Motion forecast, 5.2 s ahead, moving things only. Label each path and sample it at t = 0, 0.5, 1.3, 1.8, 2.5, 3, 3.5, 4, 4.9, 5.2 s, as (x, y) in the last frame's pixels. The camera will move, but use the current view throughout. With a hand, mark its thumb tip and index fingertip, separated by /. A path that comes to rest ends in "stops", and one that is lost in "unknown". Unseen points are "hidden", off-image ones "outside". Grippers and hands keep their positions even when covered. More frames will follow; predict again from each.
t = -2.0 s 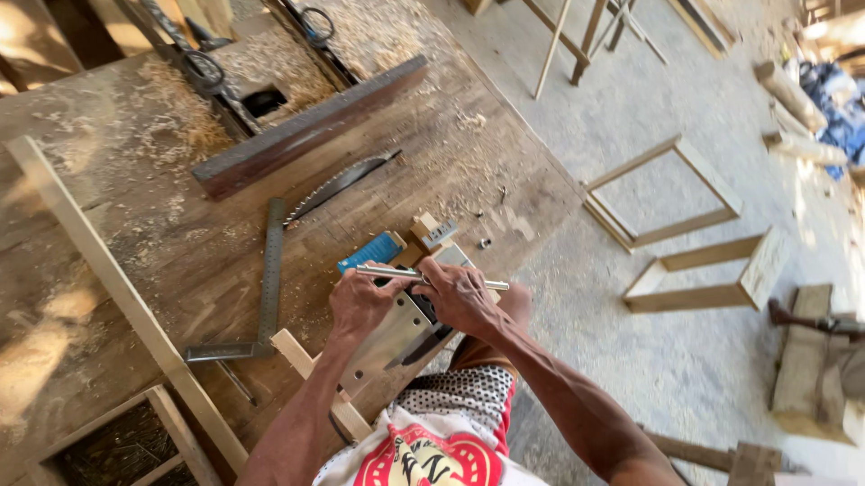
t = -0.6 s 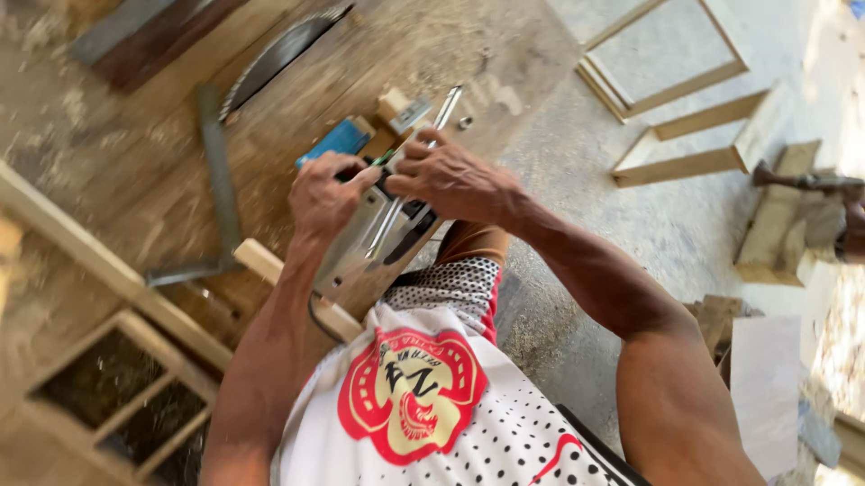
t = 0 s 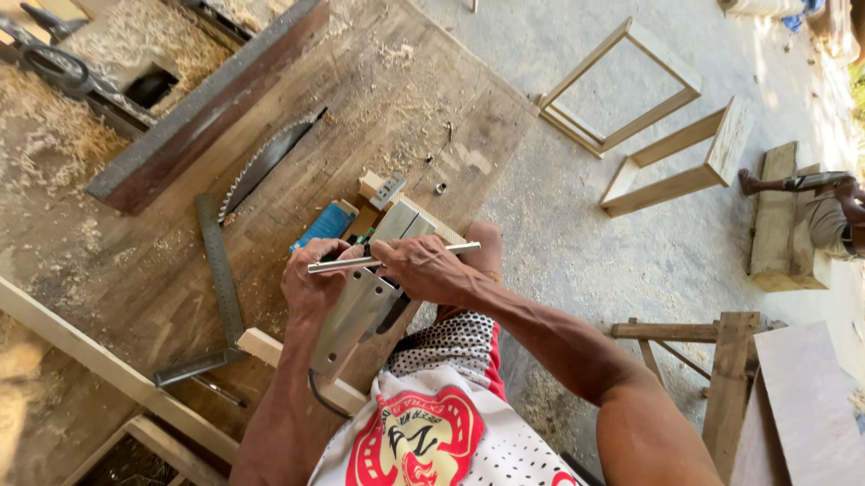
chrome T-handle socket wrench: (393, 258) (390, 248) (388, 246) (412, 257) (409, 259) (410, 259) (408, 257) (411, 259) (417, 255) (395, 258)
left hand: (357, 247)/(348, 248) (359, 246)/(345, 237) (364, 242)/(357, 243) (362, 247)/(355, 240) (363, 249)/(358, 242) (360, 249)/(355, 241) (365, 240)/(359, 233) (367, 275)/(367, 250) (371, 229)/(360, 227) (375, 240)/(364, 235)
right hand: (384, 269)/(389, 258) (381, 258)/(384, 242) (383, 261)/(392, 251) (407, 266)/(404, 256) (408, 275)/(393, 259) (411, 275)/(389, 268) (408, 268)/(399, 259) (407, 272)/(411, 258) (410, 268)/(400, 252) (410, 275)/(389, 252)

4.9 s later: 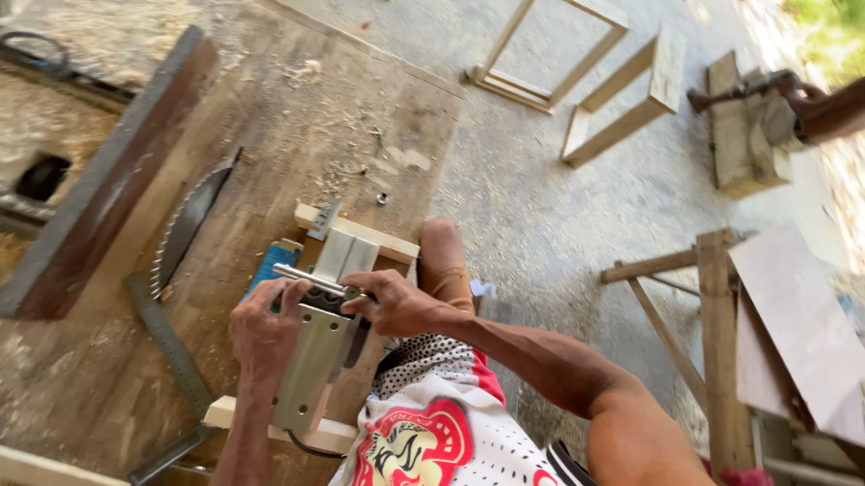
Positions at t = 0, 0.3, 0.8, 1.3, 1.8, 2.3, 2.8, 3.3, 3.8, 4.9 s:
chrome T-handle socket wrench: (354, 293) (334, 301) (313, 313) (326, 310) (328, 307) (337, 274) (287, 303) (290, 303) (285, 297) (296, 297)
green and silver electric planer: (322, 331) (325, 329) (306, 327) (291, 326) (278, 332) (304, 329) (294, 337) (293, 347) (297, 352) (287, 361)
right hand: (349, 309)/(337, 295) (354, 313)/(327, 297) (306, 340)/(298, 319) (317, 325)/(312, 312) (321, 329)/(317, 317) (339, 289)/(331, 274) (287, 318)/(279, 306) (293, 319)/(272, 319) (308, 308)/(272, 334) (298, 317)/(266, 309)

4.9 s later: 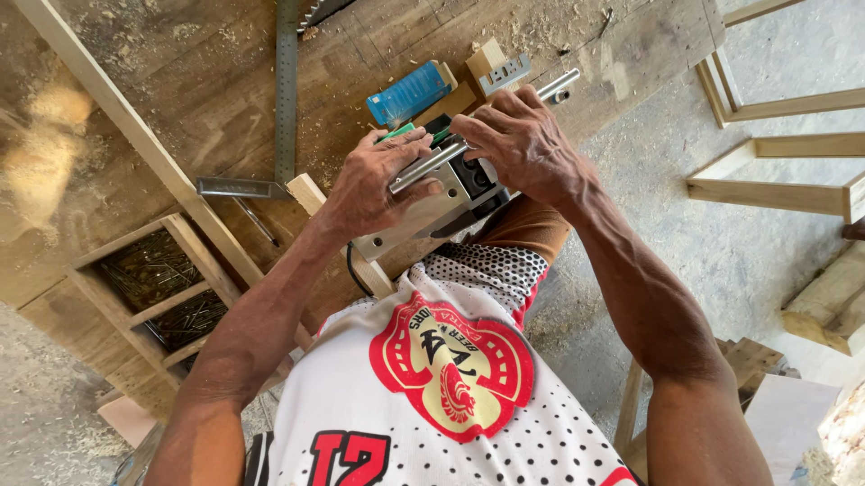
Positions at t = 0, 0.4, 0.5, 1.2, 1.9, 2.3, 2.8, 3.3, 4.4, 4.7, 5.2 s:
chrome T-handle socket wrench: (484, 132) (487, 133) (488, 136) (498, 154) (494, 152) (496, 155) (494, 159) (496, 157) (493, 159) (490, 146) (495, 148)
left hand: (441, 194)/(430, 154) (439, 187)/(430, 145) (439, 184)/(429, 145) (456, 142)/(446, 130) (454, 143)/(449, 137) (447, 175)/(453, 140) (446, 147)/(445, 136) (448, 158)/(450, 146) (453, 144)/(447, 142) (453, 147)/(448, 143) (455, 151)/(450, 145)
right hand: (467, 152)/(452, 122) (464, 156)/(459, 129) (463, 156)/(460, 131) (480, 174)/(478, 152) (478, 172)/(467, 154) (481, 167)/(486, 151) (488, 175)/(486, 158) (485, 174)/(474, 160) (490, 178)/(466, 174) (491, 179)/(468, 187) (505, 180)/(472, 191)

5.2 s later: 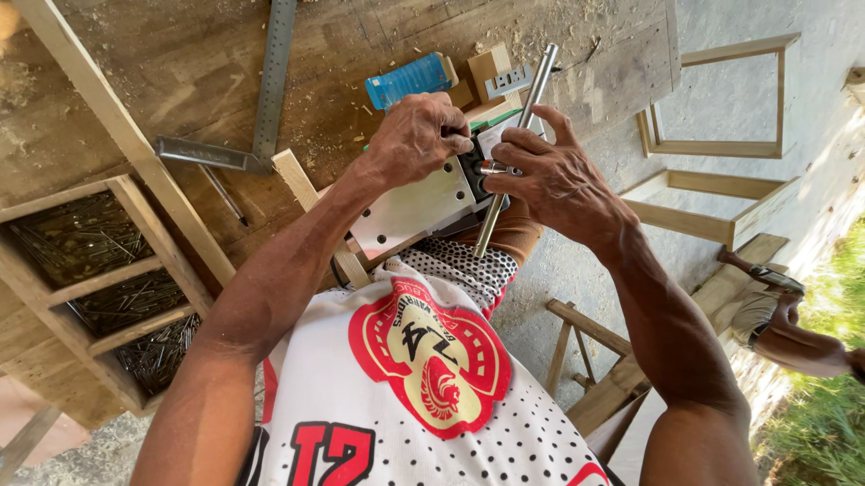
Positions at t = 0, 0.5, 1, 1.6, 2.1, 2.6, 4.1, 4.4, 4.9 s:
chrome T-handle socket wrench: (515, 151) (512, 154) (510, 157) (509, 155) (505, 161) (516, 169) (519, 185) (514, 188) (522, 194)
left hand: (470, 148)/(464, 141) (470, 149)/(464, 143) (471, 148)/(464, 142) (469, 141)/(462, 140) (463, 158)/(458, 144) (479, 178)/(477, 149) (476, 144)/(470, 140) (472, 154)/(475, 137) (477, 179)/(484, 139)
right hand: (518, 184)/(486, 191) (504, 191)/(477, 194) (509, 189)/(474, 179) (492, 179)/(485, 172) (489, 182)/(482, 177) (483, 179)/(501, 178) (511, 197)/(502, 181) (505, 195)/(503, 180) (508, 208)/(509, 182)

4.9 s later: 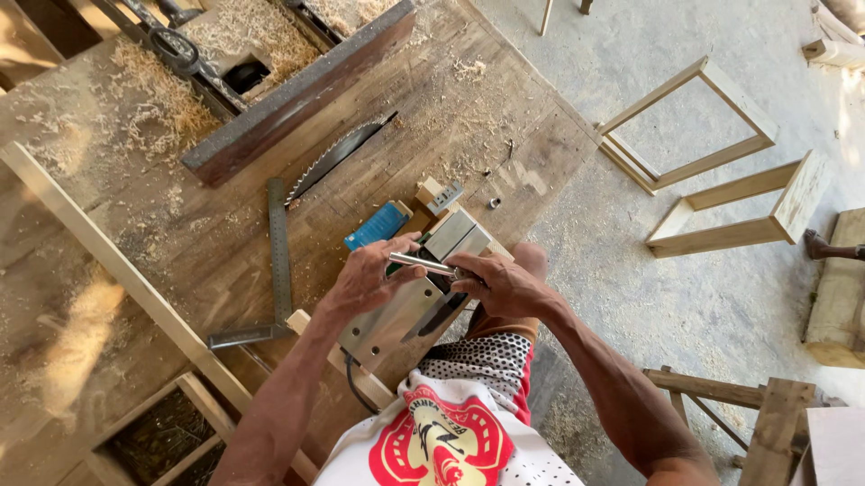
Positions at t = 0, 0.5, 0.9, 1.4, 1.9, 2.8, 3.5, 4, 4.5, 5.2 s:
green and silver electric planer: (414, 288) (420, 283) (419, 286) (429, 276) (428, 275) (424, 282) (419, 288) (419, 287) (414, 287) (420, 290)
left hand: (424, 275)/(419, 244) (431, 258)/(417, 237) (433, 255)/(418, 235) (437, 246)/(420, 242) (440, 245)/(420, 241) (425, 248)/(415, 237) (416, 253)/(417, 244) (424, 262)/(419, 248) (415, 287)/(405, 273) (413, 277)/(407, 261)
right hand: (452, 288)/(447, 267) (451, 281)/(451, 264) (457, 281)/(449, 261) (459, 273)/(458, 256) (458, 275)/(458, 259) (456, 275)/(459, 261) (445, 271)/(440, 258) (446, 273)/(430, 261) (440, 273)/(442, 259) (447, 269)/(449, 258)

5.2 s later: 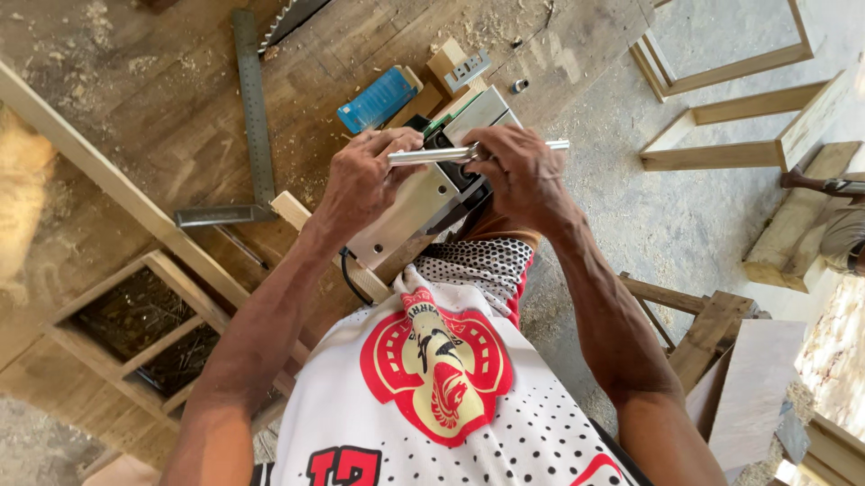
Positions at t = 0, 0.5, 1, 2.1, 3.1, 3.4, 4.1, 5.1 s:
chrome T-handle socket wrench: (477, 153) (492, 161) (490, 156) (489, 153) (489, 161) (489, 161) (490, 163) (463, 133)
green and silver electric planer: (431, 178) (436, 170) (434, 165) (438, 161) (439, 165) (439, 166) (435, 172) (429, 183)
left hand: (424, 161)/(418, 139) (448, 129)/(425, 113) (440, 171)/(431, 126) (444, 160)/(422, 117) (446, 150)/(424, 114) (445, 150)/(424, 114) (432, 152)/(427, 120) (429, 140)/(430, 130)
right hand: (470, 155)/(472, 141) (481, 165)/(481, 154) (478, 166)/(482, 154) (477, 165)/(486, 150) (471, 167)/(486, 150) (472, 166)/(487, 152) (480, 167)/(485, 149) (448, 149)/(450, 126)

